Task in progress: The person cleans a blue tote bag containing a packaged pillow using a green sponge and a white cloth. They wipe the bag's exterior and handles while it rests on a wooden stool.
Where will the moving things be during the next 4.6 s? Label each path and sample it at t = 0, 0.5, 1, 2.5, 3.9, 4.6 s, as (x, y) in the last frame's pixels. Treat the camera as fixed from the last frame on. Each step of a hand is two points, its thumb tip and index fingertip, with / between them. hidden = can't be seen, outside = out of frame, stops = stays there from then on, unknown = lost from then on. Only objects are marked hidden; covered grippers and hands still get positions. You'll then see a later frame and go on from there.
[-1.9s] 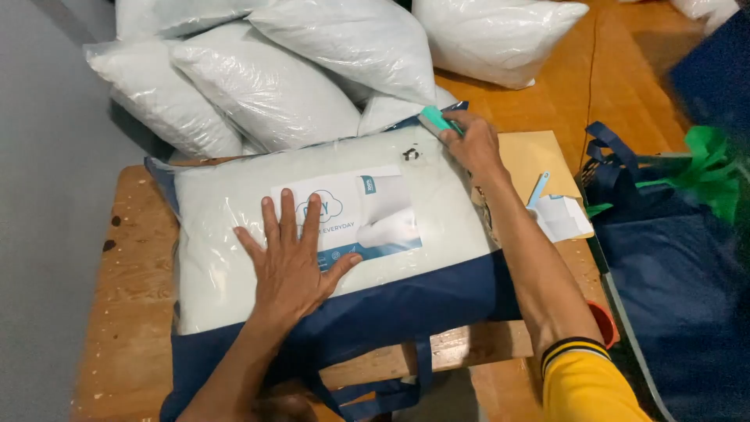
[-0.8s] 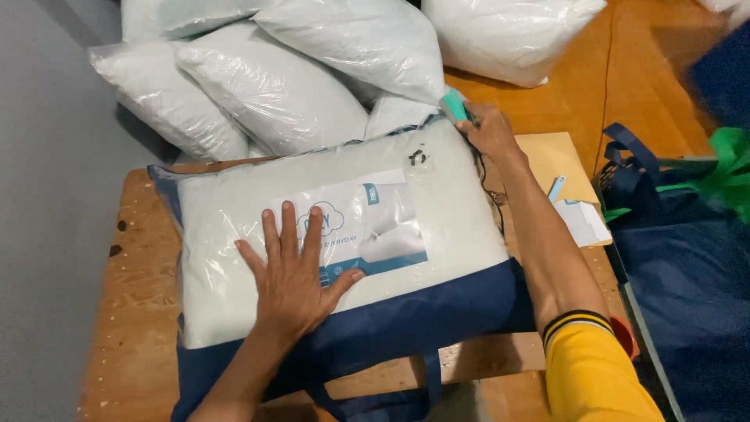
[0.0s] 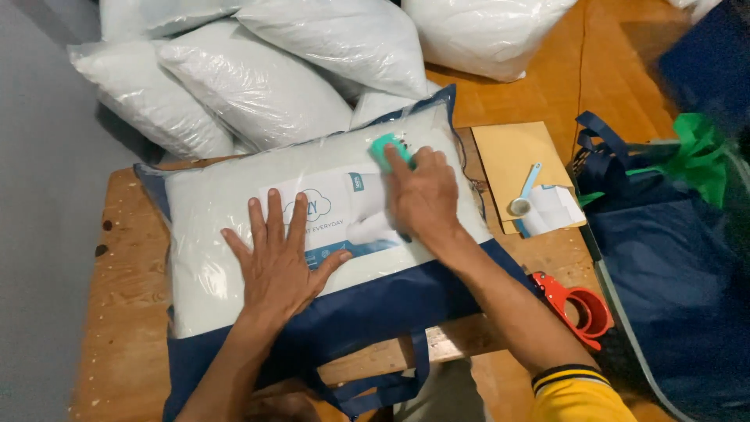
blue tote bag with packaged pillow: (330, 246) (328, 241) (325, 242) (332, 246) (311, 236) (309, 233)
green sponge brush: (391, 152) (467, 140) (403, 122) (473, 97) (301, 237) (402, 177)
left hand: (346, 253)/(302, 199) (348, 247)/(302, 194) (347, 252)/(301, 196) (347, 260)/(300, 200) (303, 260)/(258, 195) (289, 253)/(258, 192)
right hand: (391, 174)/(387, 150) (467, 153)/(479, 133) (405, 143)/(400, 122) (489, 109)/(490, 108) (302, 262)/(293, 239) (401, 198)/(408, 164)

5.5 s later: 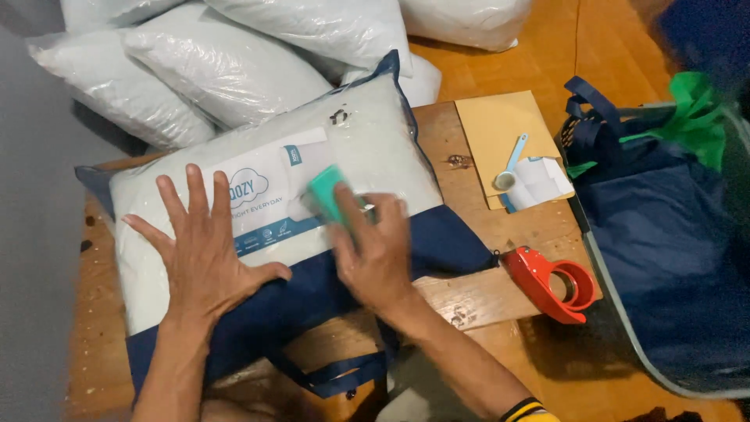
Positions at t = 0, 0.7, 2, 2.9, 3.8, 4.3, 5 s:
green sponge brush: (330, 195) (456, 172) (436, 197) (321, 294) (447, 246) (460, 246) (481, 262)
left hand: (290, 274)/(213, 175) (297, 289)/(227, 193) (297, 303)/(238, 198) (295, 315)/(240, 206) (337, 277)/(288, 185) stops
right hand: (336, 221)/(339, 186) (456, 181)/(470, 154) (444, 208)/(438, 194) (323, 313)/(339, 284) (435, 252)/(458, 251) (450, 258)/(471, 227) (462, 285)/(469, 255)

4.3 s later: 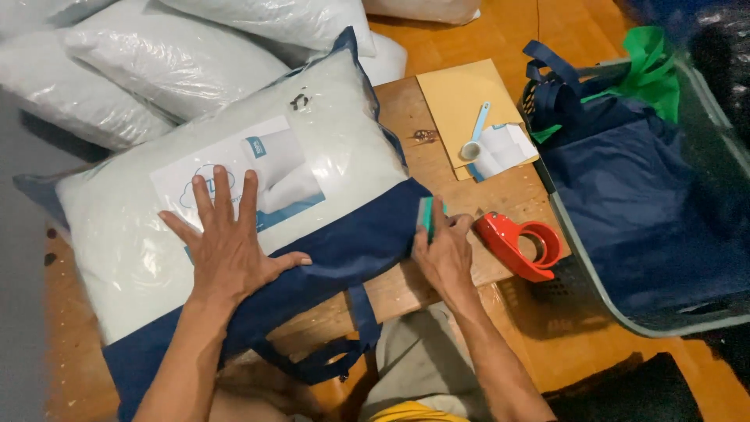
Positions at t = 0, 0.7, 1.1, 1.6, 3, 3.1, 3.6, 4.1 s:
green sponge brush: (430, 217) (451, 230) (405, 200) (437, 244) (236, 298) (204, 354) (184, 354) (330, 180)
left hand: (310, 263)/(249, 172) (310, 261)/(249, 172) (312, 262)/(251, 174) (288, 246)/(225, 172) (221, 215)/(208, 179) (221, 217)/(207, 179) (177, 243)/(111, 202) (126, 253)/(130, 272)
right hand: (421, 229)/(440, 197) (435, 254)/(440, 224) (394, 219)/(409, 185) (434, 261)/(460, 214) (244, 311)/(252, 291) (224, 358)/(203, 343) (205, 357)/(185, 343) (335, 197)/(339, 166)

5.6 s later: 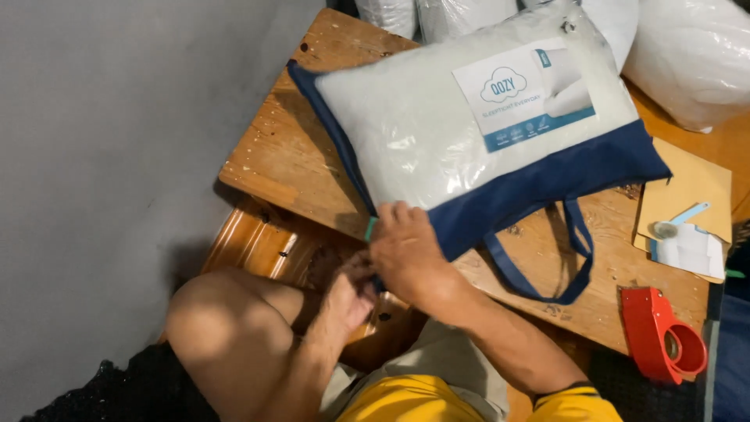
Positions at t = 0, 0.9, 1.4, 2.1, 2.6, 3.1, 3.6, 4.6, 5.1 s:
blue tote bag with packaged pillow: (480, 141) (480, 136) (476, 143) (475, 146) (471, 153) (476, 151) (469, 158) (467, 155) (459, 157)
green sponge brush: (373, 230) (382, 211) (474, 219) (572, 189) (418, 222) (400, 251) (506, 138) (517, 64) (475, 58)
left hand: (377, 263)/(379, 254) (370, 226)/(371, 230) (382, 241)/(370, 265) (398, 251)/(368, 245) (373, 219)/(375, 226) (373, 235)/(370, 247) (381, 218)/(381, 225) (367, 207)/(348, 217) (352, 192)/(341, 186)
right hand: (377, 256)/(381, 232) (392, 241)/(382, 197) (475, 239)/(500, 201) (553, 198)/(598, 187) (452, 228)/(450, 202) (413, 271)/(397, 246) (508, 161)/(525, 143) (516, 83)/(528, 61) (482, 84)/(485, 69)

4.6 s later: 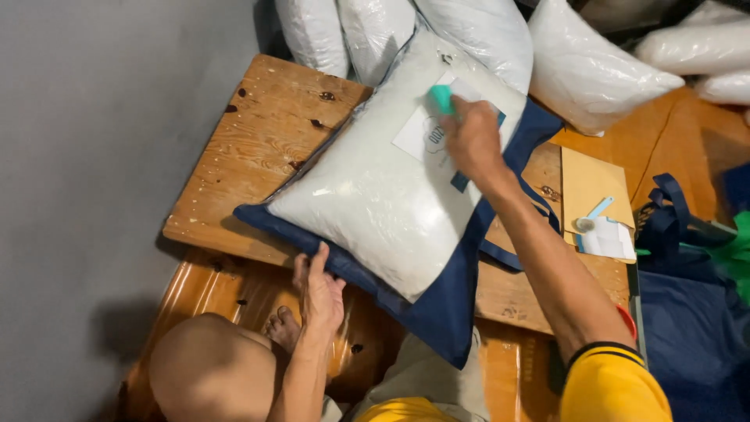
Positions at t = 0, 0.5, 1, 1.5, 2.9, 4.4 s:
blue tote bag with packaged pillow: (410, 182) (403, 186) (403, 184) (405, 181) (428, 172) (401, 133)
green sponge brush: (441, 100) (405, 98) (382, 95) (372, 95) (264, 211) (382, 297)
left hand: (323, 243)/(305, 255) (307, 231)/(295, 226) (304, 215)/(287, 215) (311, 223)/(302, 233) (266, 222)/(270, 219) (370, 274)/(368, 281)
right hand: (443, 117)/(450, 97) (414, 120)/(415, 107) (391, 118)/(396, 98) (384, 108)/(394, 108) (276, 224)/(260, 209) (387, 308)/(382, 287)

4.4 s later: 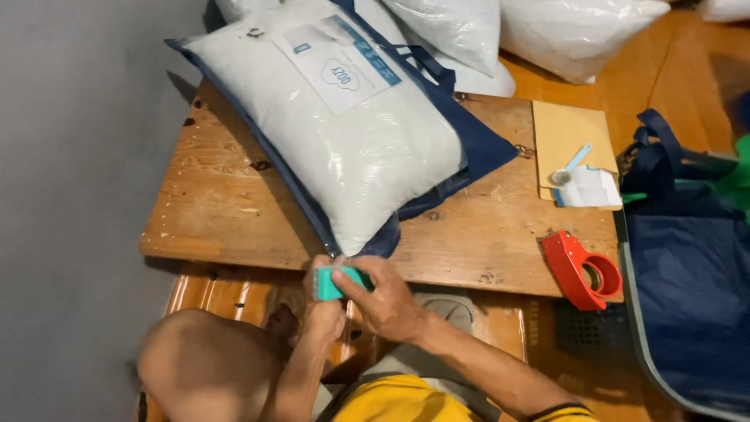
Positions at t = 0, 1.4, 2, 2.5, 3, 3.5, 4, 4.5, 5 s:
blue tote bag with packaged pillow: (346, 117) (334, 118) (338, 125) (334, 121) (325, 129) (314, 128) (323, 130) (343, 149) (341, 148)
green sponge brush: (337, 282) (273, 205) (369, 307) (367, 300) (482, 143) (513, 162) stops
small light blue lint roller: (570, 168) (570, 168) (570, 168) (570, 168) (570, 168) (570, 168) (560, 176) (369, 293) (334, 280)
left hand: (338, 261)/(338, 269) (329, 262)/(330, 265) (327, 273)/(350, 268) (349, 262)/(348, 286) (317, 277)/(321, 267) (277, 277)/(271, 275) (295, 286)/(295, 287) (295, 287)/(300, 292) (290, 291)/(296, 296)
right hand: (342, 293)/(330, 272) (292, 214)/(272, 192) (383, 323)/(373, 306) (376, 320)/(378, 283) (471, 157)/(496, 138) (537, 137)/(533, 148) (574, 175)/(575, 167) (383, 303)/(373, 288) (348, 294)/(342, 274)

